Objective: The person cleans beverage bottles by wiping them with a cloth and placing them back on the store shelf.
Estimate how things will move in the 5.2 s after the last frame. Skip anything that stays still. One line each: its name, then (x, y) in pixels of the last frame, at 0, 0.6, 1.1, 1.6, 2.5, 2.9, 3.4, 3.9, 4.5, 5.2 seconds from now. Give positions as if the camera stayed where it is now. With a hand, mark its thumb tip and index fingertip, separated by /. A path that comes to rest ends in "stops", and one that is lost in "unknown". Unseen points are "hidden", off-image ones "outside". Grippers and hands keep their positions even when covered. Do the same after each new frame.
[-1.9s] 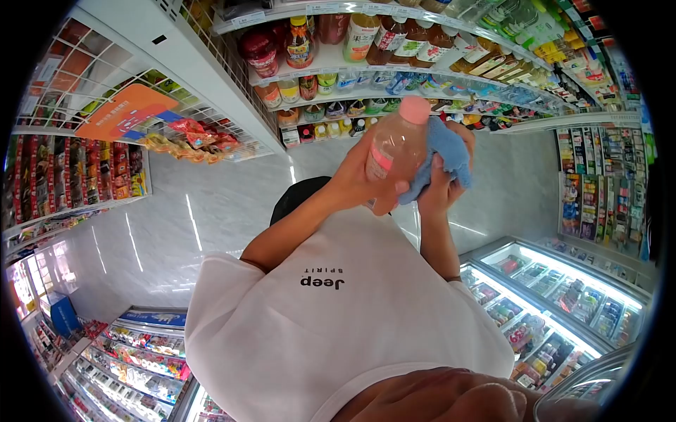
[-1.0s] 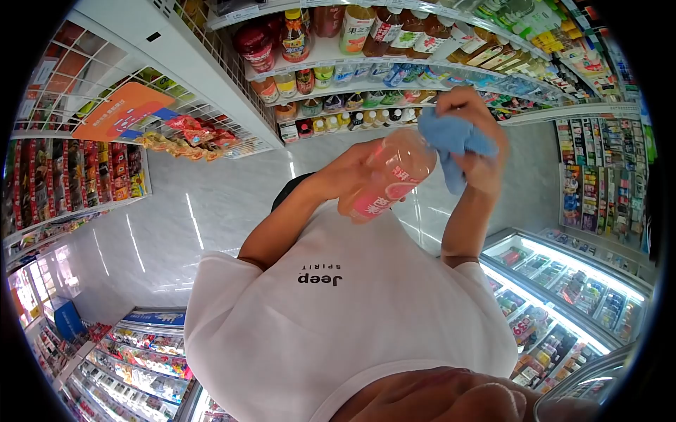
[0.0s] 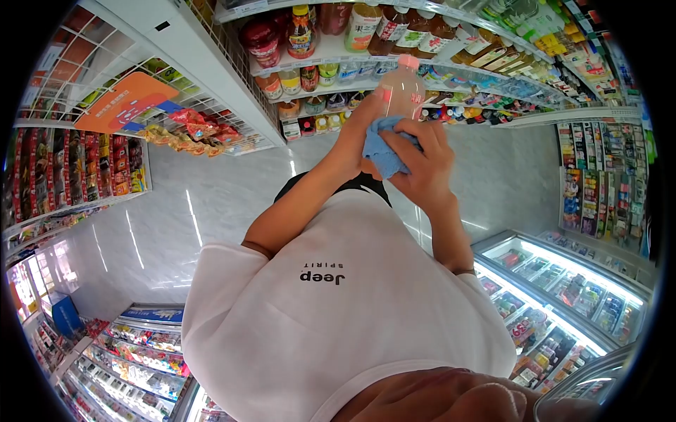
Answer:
pink drink bottle with pink cap: (397, 109) (385, 100) (402, 114) (389, 116) (401, 115) (406, 130) (390, 101) (387, 101) (410, 133) (383, 99)
blue cleaning cloth: (387, 147) (409, 169) (439, 127) (430, 128) (432, 138) (457, 114) (424, 154) (426, 164) (470, 111) (424, 142)
left hand: (374, 90)/(406, 100) (363, 72)/(399, 77) (412, 114)/(405, 93) (377, 100)/(394, 89) (380, 89)/(408, 95) (409, 122)/(414, 112) (359, 76)/(401, 79) (349, 74)/(401, 82) (399, 108)/(415, 111) (381, 87)/(395, 81)
right hand: (390, 161)/(385, 135) (396, 175)/(407, 151) (431, 129)/(436, 107) (421, 128)/(424, 113) (421, 141)/(435, 117) (445, 113)/(452, 100) (417, 155)/(426, 137) (409, 162)/(425, 144) (455, 108)/(464, 92) (418, 149)/(429, 125)

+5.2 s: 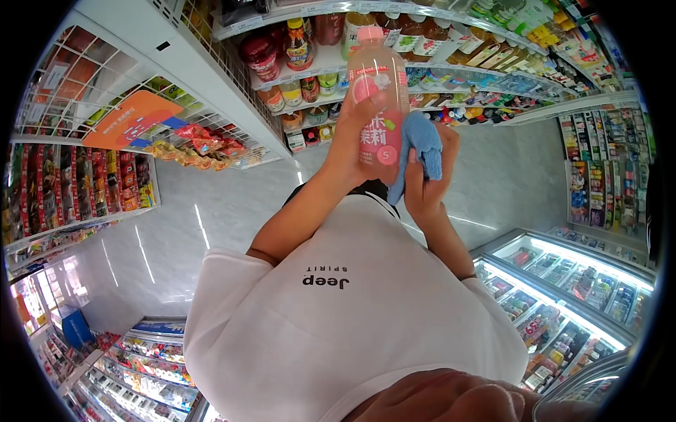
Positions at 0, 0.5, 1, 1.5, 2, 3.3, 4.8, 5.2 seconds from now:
pink drink bottle with pink cap: (378, 105) (386, 102) (408, 114) (390, 117) (390, 110) (371, 110) (374, 120) (401, 146)
blue cleaning cloth: (420, 145) (420, 165) (457, 109) (426, 123) (416, 185) (403, 135) (414, 162) (404, 198)
left hand: (375, 94)/(389, 87) (358, 78)/(401, 80) (379, 92)/(407, 93) (371, 96)/(401, 100) (365, 83)/(410, 87) (346, 96)/(382, 89) (380, 133)/(379, 103) (413, 181)/(400, 118)
right hand: (415, 151)/(424, 127) (400, 165)/(422, 147) (439, 104)/(457, 85) (415, 132)/(428, 106) (393, 175)/(421, 173) (391, 148)/(406, 114) (416, 137)/(401, 124) (402, 154)/(384, 143)

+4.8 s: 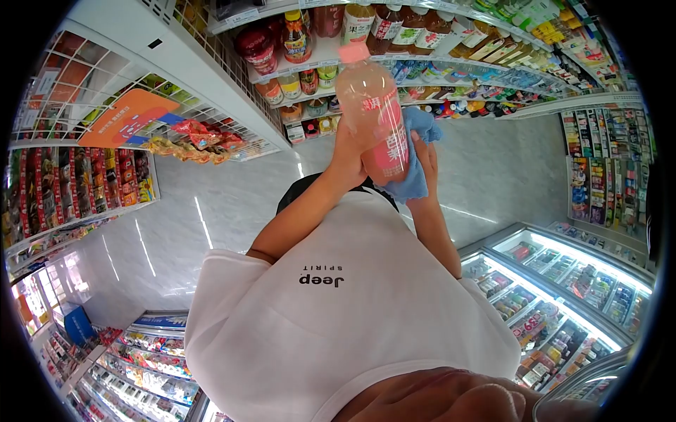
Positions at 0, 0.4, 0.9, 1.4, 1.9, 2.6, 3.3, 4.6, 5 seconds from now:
pink drink bottle with pink cap: (374, 116) (401, 142) (405, 151) (404, 137) (387, 126) (343, 59) (341, 31) stops
blue cleaning cloth: (415, 158) (404, 194) (392, 200) (406, 189) (412, 176) (414, 170) (418, 175) (412, 178) (412, 178)
left hand: (380, 130)/(380, 98) (414, 180)/(401, 114) (416, 192)/(400, 110) (414, 174)/(397, 100) (397, 131)/(373, 93) (351, 69)/(327, 38) (341, 44)/(333, 11) (341, 29)/(334, 6) (346, 29)/(335, 7)
right hand: (417, 133)/(402, 119) (402, 149)/(385, 138) (390, 148)/(381, 135) (383, 155)/(390, 140) (419, 138)/(410, 137) (426, 153)/(418, 159) (428, 161)/(420, 167) (420, 164)/(410, 169) (420, 163)/(410, 168)

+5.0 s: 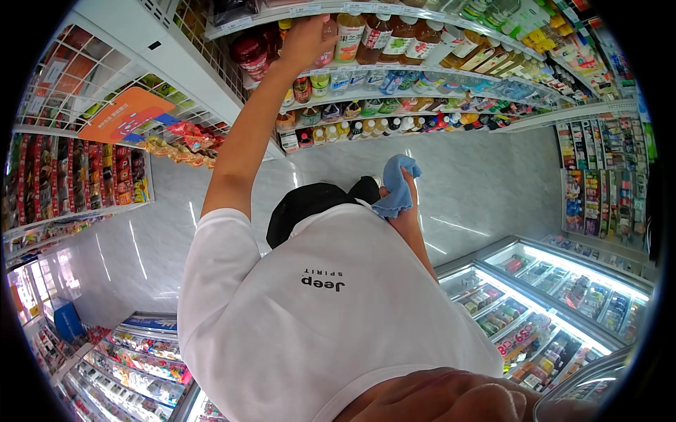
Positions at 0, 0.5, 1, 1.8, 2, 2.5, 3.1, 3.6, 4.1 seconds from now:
blue cleaning cloth: (397, 185) (401, 184) (400, 187) (400, 186) (400, 186) (400, 186) (423, 165) (396, 158) (396, 129)
green grapefruit tea bottle with white cap: (349, 37) (349, 37) (349, 37) (357, 40) (360, 46) (361, 66) (365, 146) (370, 144) (373, 156)
left hand: (336, 38)/(327, 17) (355, 35)/(348, 13) (353, 33)/(347, 19) (357, 47)/(362, 21) (360, 56)/(367, 32) (370, 73)/(368, 44) (347, 102)/(380, 106) (358, 100)/(382, 107) (367, 108)/(381, 110)
right hand: (405, 170)/(396, 175) (408, 170)/(399, 172) (408, 171)/(402, 179) (406, 172)/(400, 179) (408, 171)/(402, 178) (409, 173)/(400, 176) (440, 156)/(428, 148) (389, 160)/(398, 147) (391, 130)/(400, 118)

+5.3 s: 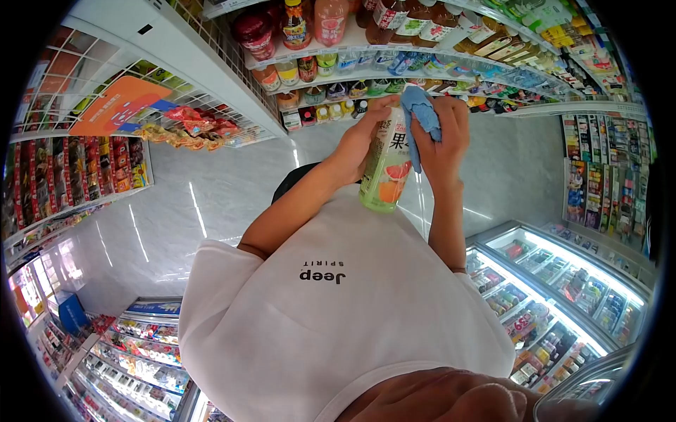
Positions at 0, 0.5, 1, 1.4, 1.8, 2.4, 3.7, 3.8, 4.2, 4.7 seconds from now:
blue cleaning cloth: (420, 116) (378, 164) (402, 153) (427, 119) (415, 124) (404, 171) (395, 178) (399, 176) (421, 154) (423, 130)
green grapefruit tea bottle with white cap: (390, 154) (375, 116) (386, 125) (389, 153) (381, 150) (372, 122) (371, 119) (373, 120) (390, 143) (390, 147)
left hand: (387, 103)/(401, 98) (359, 79)/(370, 70) (366, 84)/(387, 74) (397, 113)/(407, 101) (387, 110)/(399, 99) (362, 81)/(393, 91) (338, 79)/(388, 87) (350, 87)/(389, 94) (395, 115)/(403, 106) (379, 110)/(404, 115)
right hand: (415, 118)/(425, 100) (379, 175)/(378, 156) (394, 157)/(405, 136) (418, 121)/(430, 103) (410, 123)/(421, 107) (393, 173)/(404, 157) (386, 184)/(397, 162) (389, 181)/(399, 159) (411, 154)/(422, 139) (414, 130)/(431, 114)

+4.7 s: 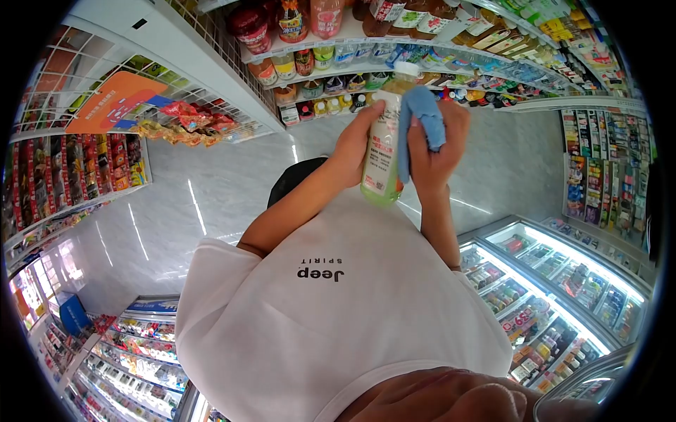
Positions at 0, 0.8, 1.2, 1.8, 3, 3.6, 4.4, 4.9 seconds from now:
blue cleaning cloth: (420, 119) (412, 157) (449, 108) (400, 154) (432, 100) (391, 164) (441, 114) (418, 140)
green grapefruit tea bottle with white cap: (388, 137) (382, 121) (404, 141) (379, 110) (392, 139) (366, 113) (397, 142) (385, 130)
left hand: (375, 100)/(401, 106) (374, 98)/(396, 98) (406, 115)/(415, 108) (355, 79)/(394, 83) (399, 111)/(403, 104) (362, 94)/(380, 98) (397, 116)/(406, 119) (374, 101)/(396, 108)
right hand: (412, 120)/(429, 103) (403, 160)/(411, 144) (440, 105)/(453, 93) (389, 161)/(402, 139) (424, 94)/(438, 86) (383, 168)/(394, 148) (435, 106)/(446, 101) (409, 138)/(417, 130)

